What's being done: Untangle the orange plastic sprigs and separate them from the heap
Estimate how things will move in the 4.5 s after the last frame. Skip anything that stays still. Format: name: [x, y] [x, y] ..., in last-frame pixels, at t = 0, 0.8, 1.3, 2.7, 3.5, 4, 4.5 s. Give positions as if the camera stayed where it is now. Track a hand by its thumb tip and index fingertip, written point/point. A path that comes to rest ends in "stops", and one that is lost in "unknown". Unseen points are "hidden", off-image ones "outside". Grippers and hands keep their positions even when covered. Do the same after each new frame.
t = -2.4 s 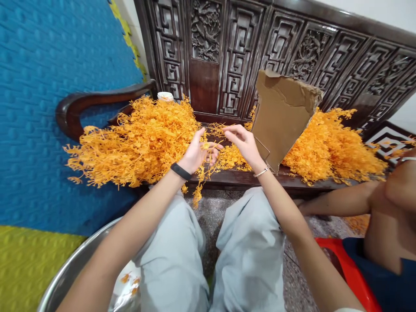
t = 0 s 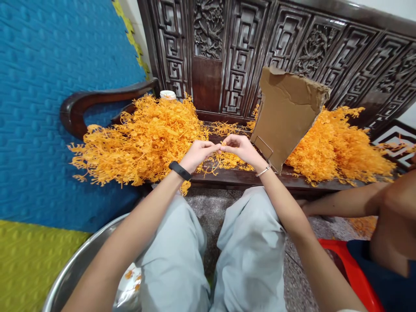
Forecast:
left hand: [223, 146]/[220, 154] [222, 139]/[216, 147] [221, 138]/[217, 146] [198, 117]/[197, 142] [210, 128]/[215, 135] [215, 136]/[215, 131] [206, 127]/[211, 128]
right hand: [219, 149]/[223, 148] [226, 146]/[226, 148] [225, 146]/[226, 148] [233, 130]/[235, 134] [244, 150]/[244, 148] [237, 143]/[236, 139] [226, 146]/[226, 143]

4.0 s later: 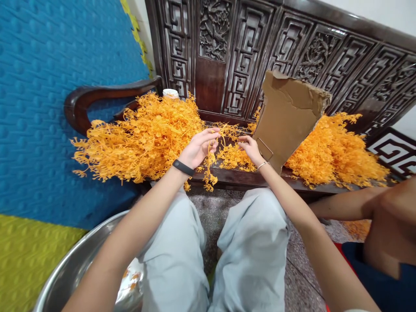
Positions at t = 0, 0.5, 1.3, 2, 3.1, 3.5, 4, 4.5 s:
branched orange plastic sprig: [211, 156] [211, 155] [218, 166] [216, 166] [207, 174] [210, 179] [215, 182] [221, 180]
left hand: [220, 136]/[220, 131] [211, 127]/[215, 128] [230, 149]/[227, 140] [229, 149]/[225, 151] [227, 132]/[218, 149] [228, 136]/[212, 152] [229, 143]/[215, 154] [225, 135]/[208, 158]
right hand: [239, 143]/[238, 140] [230, 146]/[231, 143] [225, 147]/[220, 140] [226, 144]/[224, 136] [228, 146]/[231, 150] [227, 147]/[230, 151] [230, 149]/[232, 153] [244, 135]/[243, 136]

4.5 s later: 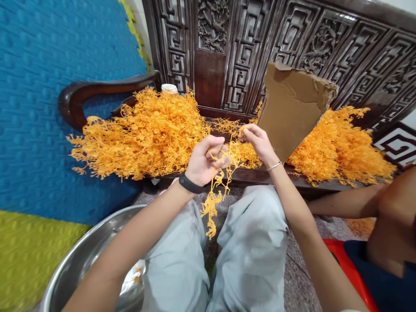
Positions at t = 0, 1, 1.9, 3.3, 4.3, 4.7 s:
branched orange plastic sprig: [220, 178] [206, 166] [211, 159] [220, 137] [216, 132] [219, 147]
left hand: [224, 131]/[206, 155] [204, 121]/[199, 141] [197, 118]/[201, 137] [220, 133]/[224, 133] [221, 137]/[214, 135] [225, 144]/[219, 135]
right hand: [245, 130]/[243, 132] [238, 152]/[235, 150] [229, 132]/[229, 135] [243, 124]/[240, 127] [216, 149]/[218, 141] [220, 142]/[231, 139]

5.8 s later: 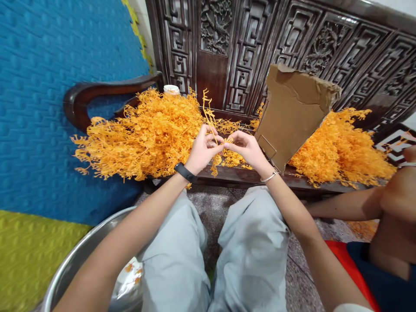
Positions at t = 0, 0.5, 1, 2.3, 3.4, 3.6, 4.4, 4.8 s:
branched orange plastic sprig: [213, 133] [217, 143] [220, 144] [219, 138] [219, 142] [218, 147] [209, 138] [209, 141]
left hand: [229, 146]/[215, 135] [225, 143]/[219, 137] [220, 129]/[219, 143] [203, 120]/[195, 140] [215, 122]/[210, 143] [223, 132]/[216, 148] [202, 117]/[206, 136] [210, 121]/[210, 139]
right hand: [223, 146]/[228, 144] [227, 144]/[232, 145] [228, 144]/[231, 144] [249, 132]/[248, 134] [243, 144]/[242, 138] [236, 129]/[236, 132] [202, 164]/[207, 157] [205, 154]/[207, 147]

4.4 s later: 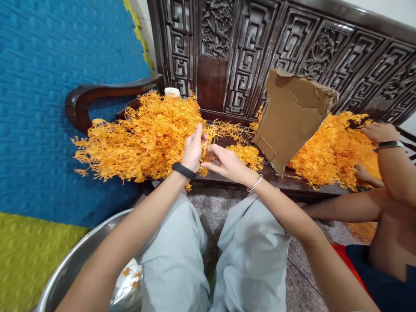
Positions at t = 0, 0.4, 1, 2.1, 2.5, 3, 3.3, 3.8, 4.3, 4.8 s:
branched orange plastic sprig: [209, 140] [210, 144] [216, 137] [223, 139] [223, 133] [227, 129] [226, 132] [222, 129] [226, 140] [221, 140]
left hand: [203, 120]/[206, 139] [211, 124]/[210, 142] [224, 132]/[212, 139] [224, 133]/[217, 139] [210, 126]/[207, 136] [220, 131]/[211, 142] [223, 135]/[215, 144] [220, 130]/[213, 138] [219, 136]/[213, 143] [214, 131]/[206, 139]
right hand: [202, 166]/[207, 159] [205, 157]/[207, 149] [218, 141]/[223, 144] [228, 137]/[232, 141] [226, 137]/[232, 140] [230, 130]/[240, 136] [231, 132]/[239, 137] [229, 124]/[233, 130] unknown

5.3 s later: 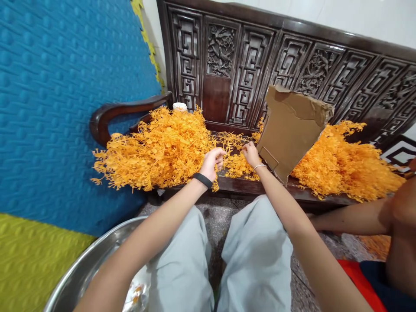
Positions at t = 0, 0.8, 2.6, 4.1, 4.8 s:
branched orange plastic sprig: [222, 156] [218, 162] [226, 162] [232, 154] [239, 155]
left hand: [227, 153]/[217, 157] [218, 146]/[213, 152] [237, 161]/[233, 161] [238, 153]/[234, 160] [248, 155]/[241, 161]
right hand: [245, 151]/[241, 151] [243, 144]/[242, 146] [231, 153]/[237, 152] [243, 150]/[243, 155] [261, 133]/[256, 136]

